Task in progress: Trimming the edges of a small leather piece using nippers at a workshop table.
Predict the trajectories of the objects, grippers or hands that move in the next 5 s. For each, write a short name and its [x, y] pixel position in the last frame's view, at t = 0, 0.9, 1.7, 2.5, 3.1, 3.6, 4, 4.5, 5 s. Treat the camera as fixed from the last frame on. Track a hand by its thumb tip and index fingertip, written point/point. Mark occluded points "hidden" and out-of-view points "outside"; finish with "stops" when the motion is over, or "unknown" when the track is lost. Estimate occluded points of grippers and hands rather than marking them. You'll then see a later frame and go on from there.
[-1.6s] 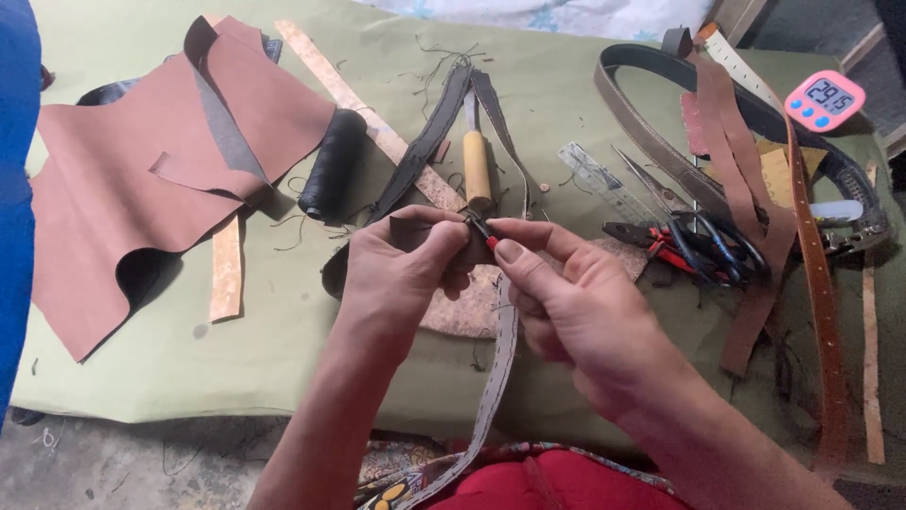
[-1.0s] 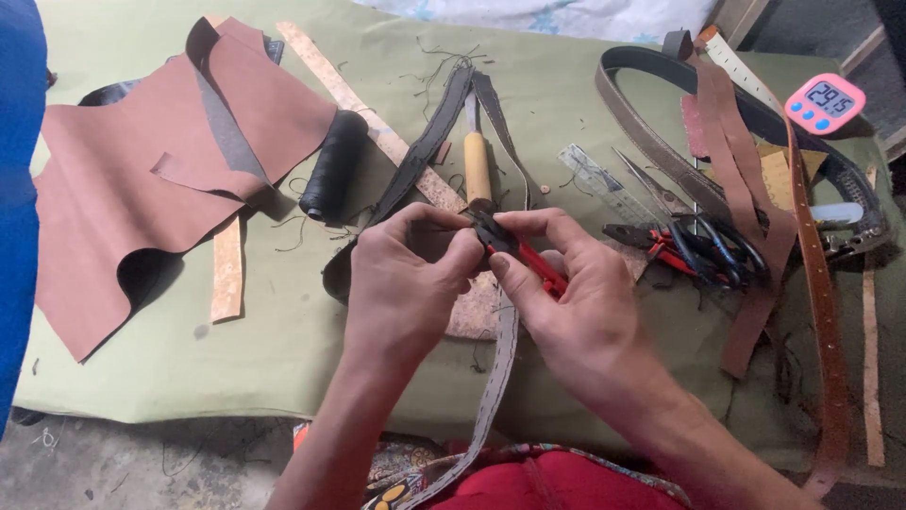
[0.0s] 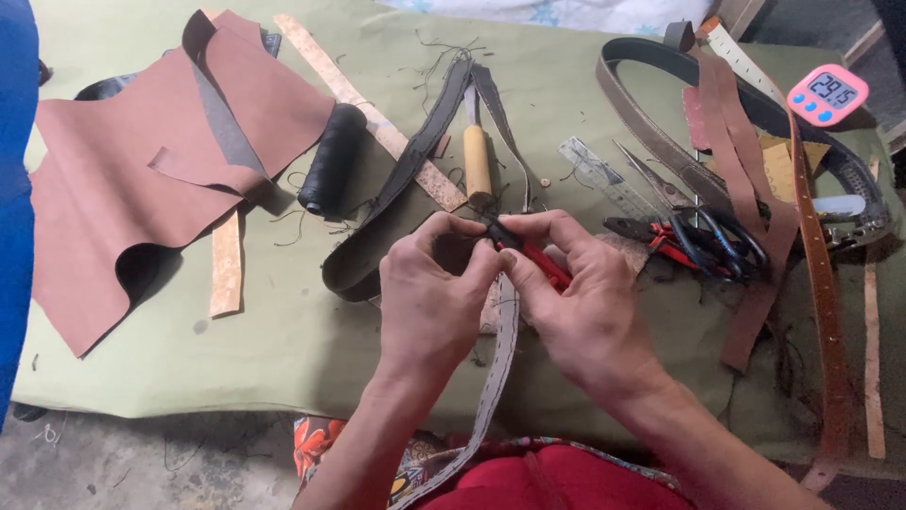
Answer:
red-handled thread nippers: [528, 251] [558, 213] [529, 242] [532, 241] [527, 251] [526, 247] [538, 235] [526, 245] [555, 217]
small dark brown leather piece: [459, 249] [530, 296] [474, 236] [455, 241] [456, 236] [450, 233] [459, 230] [461, 232] [486, 261]
left hand: [490, 245]/[488, 251] [525, 306]/[535, 301] [464, 225]/[460, 207] [484, 238]/[476, 209] [475, 239]/[463, 195] [471, 231]/[444, 192] [451, 229]/[427, 197] [461, 230]/[434, 197] [482, 257]/[461, 221]
right hand: [504, 257]/[496, 231] [525, 204]/[521, 174] [494, 251]/[492, 218] [498, 251]/[500, 211] [499, 256]/[497, 223] [497, 252]/[494, 216] [500, 245]/[504, 204] [488, 257]/[493, 217] [519, 221]/[522, 187]

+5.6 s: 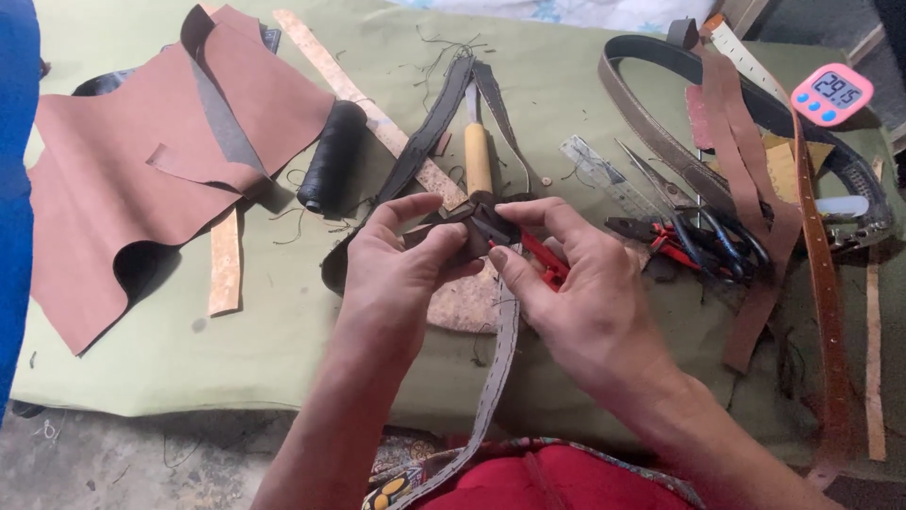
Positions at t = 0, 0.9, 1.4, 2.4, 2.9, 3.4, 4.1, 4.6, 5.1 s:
red-handled thread nippers: [529, 246] [524, 249] [528, 240] [528, 239] [527, 247] [526, 246] [591, 201] [527, 244] [525, 247]
small dark brown leather piece: [464, 238] [456, 244] [461, 233] [470, 239] [466, 240] [468, 241] [495, 226] [469, 231] [468, 241]
left hand: [460, 225]/[443, 201] [475, 248]/[454, 211] [442, 229]/[425, 204] [466, 235]/[441, 200] [458, 233]/[432, 197] [470, 238]/[443, 198] [466, 236]/[445, 204] [458, 224]/[428, 200] [456, 224]/[436, 199]
right hand: [490, 256]/[493, 217] [498, 250]/[488, 228] [491, 250]/[493, 212] [497, 248]/[495, 214] [492, 256]/[490, 223] [491, 253]/[490, 218] [564, 192]/[560, 175] [492, 251]/[491, 215] [493, 258]/[492, 222]

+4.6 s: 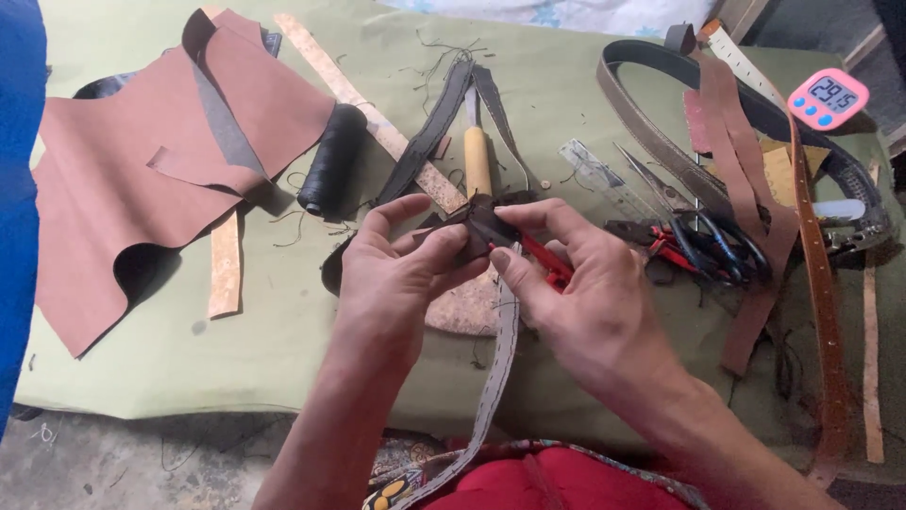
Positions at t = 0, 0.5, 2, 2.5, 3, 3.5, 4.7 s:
red-handled thread nippers: [528, 248] [526, 251] [527, 246] [526, 248] [525, 251] [551, 232] [525, 253]
left hand: [459, 228]/[429, 204] [457, 228]/[437, 203] [448, 234]/[450, 212] [453, 227]/[445, 214] [472, 239]/[472, 227] [445, 254]/[456, 236] [480, 241]/[475, 229]
right hand: [493, 256]/[492, 219] [494, 262]/[493, 226] [490, 258]/[489, 220] [490, 256]/[489, 220] [490, 259]/[488, 224] [515, 227]/[506, 194] [494, 261]/[488, 228]

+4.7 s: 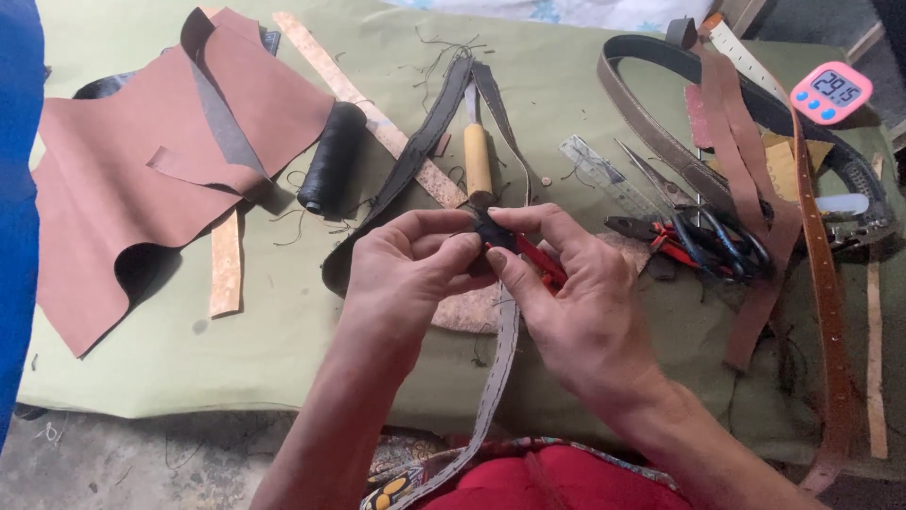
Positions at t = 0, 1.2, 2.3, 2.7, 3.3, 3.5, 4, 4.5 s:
red-handled thread nippers: [524, 248] [518, 242] [520, 243] [541, 236] [518, 246] stops
small dark brown leather piece: [477, 246] [462, 230] [469, 233] [483, 233] [462, 229] [463, 230] [463, 233] [463, 239]
left hand: [478, 237]/[474, 225] [448, 226]/[426, 201] [471, 235]/[451, 204] [481, 238]/[458, 208] [443, 220]/[420, 199] [448, 222]/[424, 201] [444, 225]/[422, 206] [451, 229]/[427, 209]
right hand: [492, 256]/[487, 223] [483, 252]/[481, 220] [487, 251]/[488, 216] [506, 235]/[503, 206] [482, 255]/[481, 222] stops

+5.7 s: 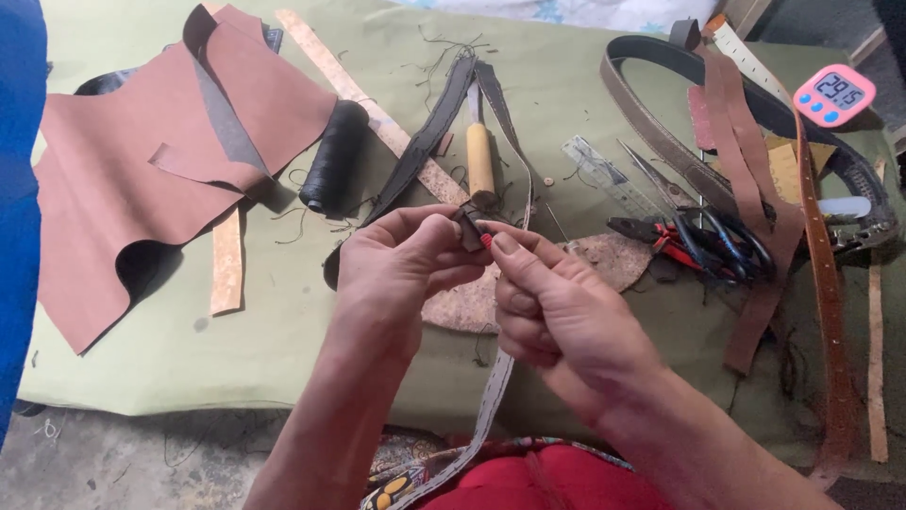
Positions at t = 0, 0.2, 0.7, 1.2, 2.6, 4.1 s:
red-handled thread nippers: [488, 242] [510, 248] [519, 253] [522, 245] [548, 239] [555, 206]
small dark brown leather piece: [467, 232] [470, 229] [469, 223] [470, 230] [490, 241] [519, 238]
left hand: [455, 224]/[457, 217] [457, 222]/[460, 216] [447, 222]/[462, 225] [454, 225]/[464, 232] [469, 241]/[469, 248] [478, 232]/[499, 234]
right hand: [496, 246]/[491, 239] [486, 249]/[484, 223] [482, 265]/[481, 218] [484, 261]/[483, 217] [508, 244]/[504, 199] [515, 223]/[509, 211]

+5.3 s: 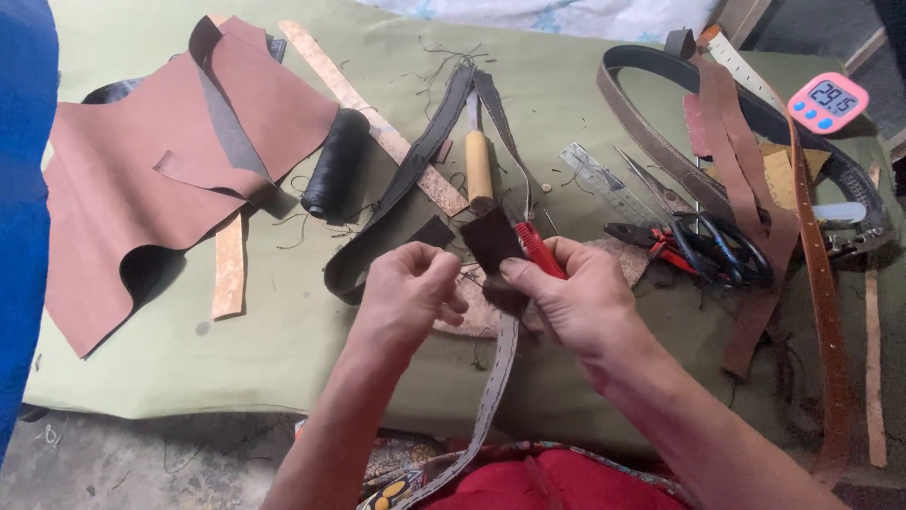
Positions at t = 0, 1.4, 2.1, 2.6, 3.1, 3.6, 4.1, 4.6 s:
red-handled thread nippers: [535, 248] [613, 149] [569, 175] [569, 181] [582, 182] [568, 192] [559, 194] [559, 195]
small dark brown leather piece: [497, 255] [557, 171] [521, 215] [526, 223] [535, 225] [522, 235] [517, 244] [534, 251]
left hand: [453, 265]/[459, 274] [315, 225]/[262, 199] [456, 199]/[472, 198] [500, 206]/[506, 206] [362, 205]/[371, 183] [490, 205]/[497, 211] [464, 170]/[485, 202] [504, 206]/[502, 223]
right hand: [503, 266]/[514, 268] [557, 163]/[568, 166] [523, 186]/[526, 184] [524, 196]/[530, 194] [536, 198]/[537, 195] [524, 209]/[534, 209] [519, 213]/[518, 215] [518, 200]/[512, 211]

